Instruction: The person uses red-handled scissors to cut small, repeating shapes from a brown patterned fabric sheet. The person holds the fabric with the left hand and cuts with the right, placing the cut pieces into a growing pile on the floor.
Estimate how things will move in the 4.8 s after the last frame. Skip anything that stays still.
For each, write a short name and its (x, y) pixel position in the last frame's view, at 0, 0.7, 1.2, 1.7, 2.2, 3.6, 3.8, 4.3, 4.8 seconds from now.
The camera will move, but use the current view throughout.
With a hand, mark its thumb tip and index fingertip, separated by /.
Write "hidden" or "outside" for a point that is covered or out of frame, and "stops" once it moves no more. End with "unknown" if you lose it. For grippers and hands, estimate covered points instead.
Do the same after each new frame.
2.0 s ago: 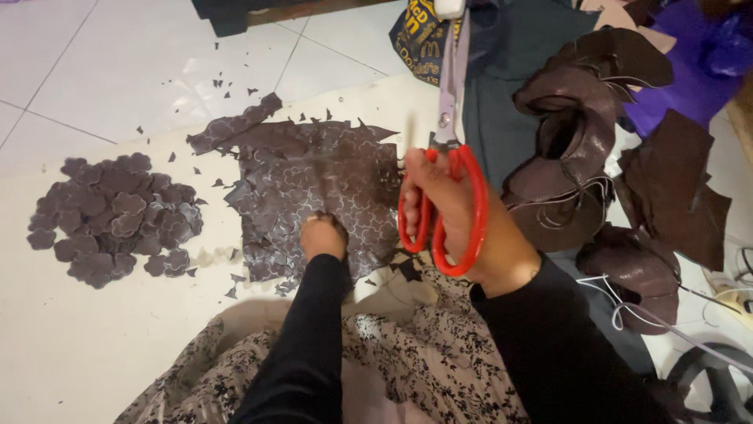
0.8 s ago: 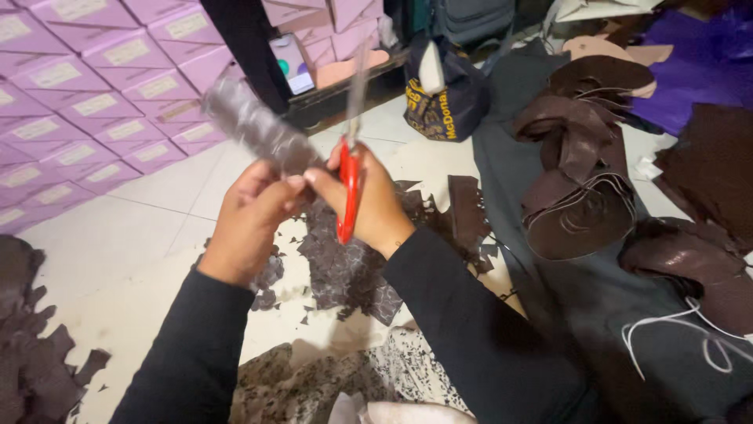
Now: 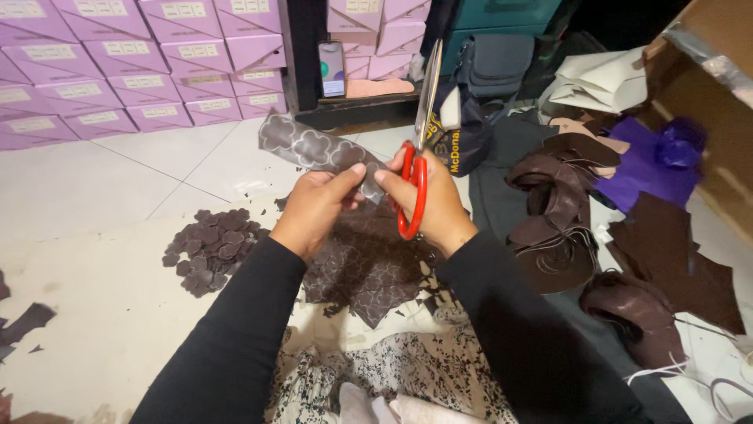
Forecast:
red-handled scissors: (418, 153) (424, 155) (414, 169) (396, 188) (388, 200) (437, 168) (433, 172) (394, 200) (390, 205)
brown flower-patterned fabric strip: (324, 153) (330, 164) (366, 203) (352, 194) (345, 194) (381, 194) (380, 200) (337, 198) (351, 204)
left hand: (359, 171)/(362, 188) (330, 160)/(338, 157) (374, 210)/(365, 206) (358, 173)/(362, 174) (345, 164)/(353, 159) (371, 199)/(375, 190) (368, 197)/(379, 187) (335, 156)/(338, 154) (357, 169)/(357, 164)
right hand: (381, 177)/(396, 172) (390, 181)/(403, 174) (386, 194)/(398, 185) (373, 217)/(389, 213) (369, 236)/(383, 227) (395, 192)/(402, 186) (392, 193)/(399, 190) (367, 228)/(381, 219) (370, 235)/(384, 235)

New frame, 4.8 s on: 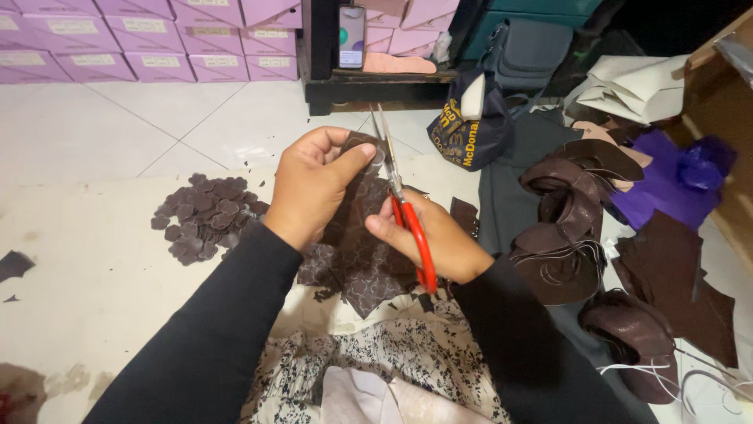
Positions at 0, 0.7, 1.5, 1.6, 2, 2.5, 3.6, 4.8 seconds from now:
brown flower-patterned fabric strip: (355, 188) (354, 192) (352, 188) (351, 188) (346, 187) (348, 194) (357, 205) (356, 204)
left hand: (367, 151)/(367, 146) (363, 146)/(359, 132) (359, 144)/(341, 128) (360, 144)/(339, 128) (356, 150)/(331, 129) (360, 160)/(334, 142) (368, 163)/(366, 159) (360, 153)/(350, 147)
right hand: (372, 225)/(387, 226) (387, 207)/(392, 231) (391, 202)/(402, 234) (395, 204)/(404, 233) (398, 210)/(405, 231) (390, 217)/(401, 236) (394, 214)/(397, 230) (388, 206)/(400, 235)

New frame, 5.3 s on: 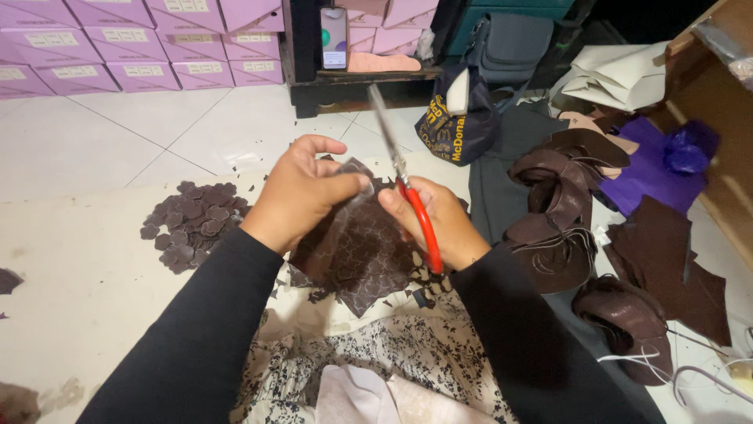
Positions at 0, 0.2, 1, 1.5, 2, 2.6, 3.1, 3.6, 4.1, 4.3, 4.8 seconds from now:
red-handled scissors: (401, 177) (410, 172) (439, 151) (382, 193) (388, 192) (395, 189) (397, 195) (395, 196) (395, 197) (391, 196) (398, 194)
brown flower-patterned fabric strip: (341, 212) (353, 232) (356, 153) (310, 131) (310, 119) (307, 115) (310, 110) (314, 111) (317, 114) (319, 117) (325, 117)
left hand: (362, 180)/(345, 148) (382, 219)/(362, 159) (367, 176)/(377, 175) (337, 148)/(339, 148) (360, 148)/(352, 157) (360, 145)/(351, 150) (355, 148)/(342, 136) (359, 155)/(342, 146) (351, 150)/(340, 145) (356, 153)/(341, 152) (356, 150)/(349, 139)
right hand: (386, 196)/(401, 217) (376, 200)/(389, 196) (390, 177)/(401, 169) (360, 218)/(376, 220) (369, 208)/(381, 221) (381, 197)/(391, 220) (384, 205)/(394, 223) (381, 213)/(393, 223) (382, 211)/(391, 224) (382, 216)/(391, 227) (390, 208)/(391, 225)

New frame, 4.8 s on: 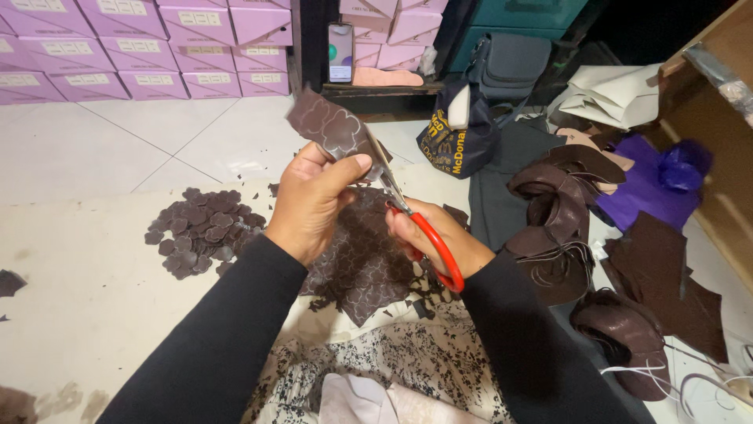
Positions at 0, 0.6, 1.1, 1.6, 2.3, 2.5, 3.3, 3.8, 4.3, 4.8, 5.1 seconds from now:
red-handled scissors: (402, 204) (398, 204) (395, 199) (393, 197) (390, 201) (390, 202) (393, 202) (393, 203) (391, 203) (387, 204) (381, 203)
brown flower-patterned fabric strip: (334, 128) (317, 150) (315, 161) (318, 168) (298, 155) (301, 157) (290, 138) (303, 138) (302, 136) (302, 142) (315, 158)
left hand: (362, 161)/(356, 151) (366, 170)/(367, 169) (366, 168)/(370, 171) (369, 164)/(372, 168) (354, 156)/(355, 163) (356, 156)/(356, 165) (349, 155)/(352, 161) (361, 168)/(351, 183) (359, 164)/(346, 180) (355, 167)/(350, 183) (361, 173)/(365, 187)
right hand: (394, 218)/(394, 234) (390, 219)/(394, 236) (390, 209)/(388, 233) (380, 200)/(368, 218) (377, 208)/(390, 235) (377, 208)/(388, 236) (379, 211)/(396, 237) (384, 212)/(397, 238) (380, 211)/(392, 237) (376, 212)/(391, 237) (369, 210)/(384, 239)

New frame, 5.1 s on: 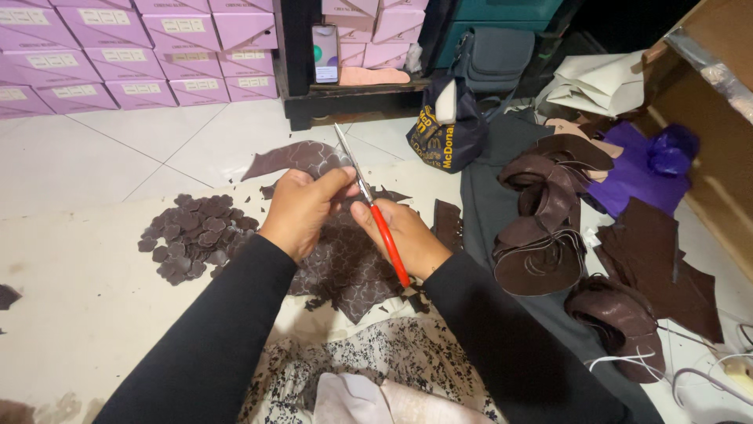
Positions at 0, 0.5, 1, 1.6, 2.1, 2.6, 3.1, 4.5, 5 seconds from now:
brown flower-patterned fabric strip: (301, 158) (307, 153) (302, 147) (304, 146) (297, 148) (307, 101) (321, 118) stops
left hand: (348, 171)/(353, 184) (350, 170)/(348, 175) (348, 167)/(352, 167) (346, 164)/(351, 166) (338, 172)/(345, 177) (333, 155)/(324, 123) (343, 163)/(334, 119) (345, 168)/(334, 120) (343, 162)/(327, 116)

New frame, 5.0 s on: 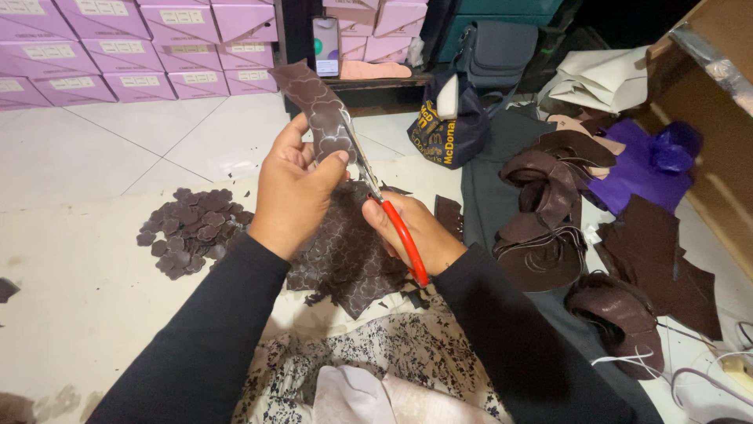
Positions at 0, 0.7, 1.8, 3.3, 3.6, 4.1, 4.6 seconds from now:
brown flower-patterned fabric strip: (322, 111) (328, 106) (343, 136) (333, 129) (330, 126) (320, 136) (323, 132)
left hand: (344, 156)/(328, 109) (335, 163)/(328, 107) (341, 168)/(317, 106) (353, 163)/(348, 168) (357, 166)/(356, 160) (358, 160)/(357, 155) (351, 159)/(352, 153)
right hand: (370, 205)/(381, 231) (369, 211)/(389, 233) (372, 218)/(390, 233) (385, 209)/(399, 234) (388, 208)/(398, 236) (381, 197)/(392, 226) (381, 199)/(395, 228)

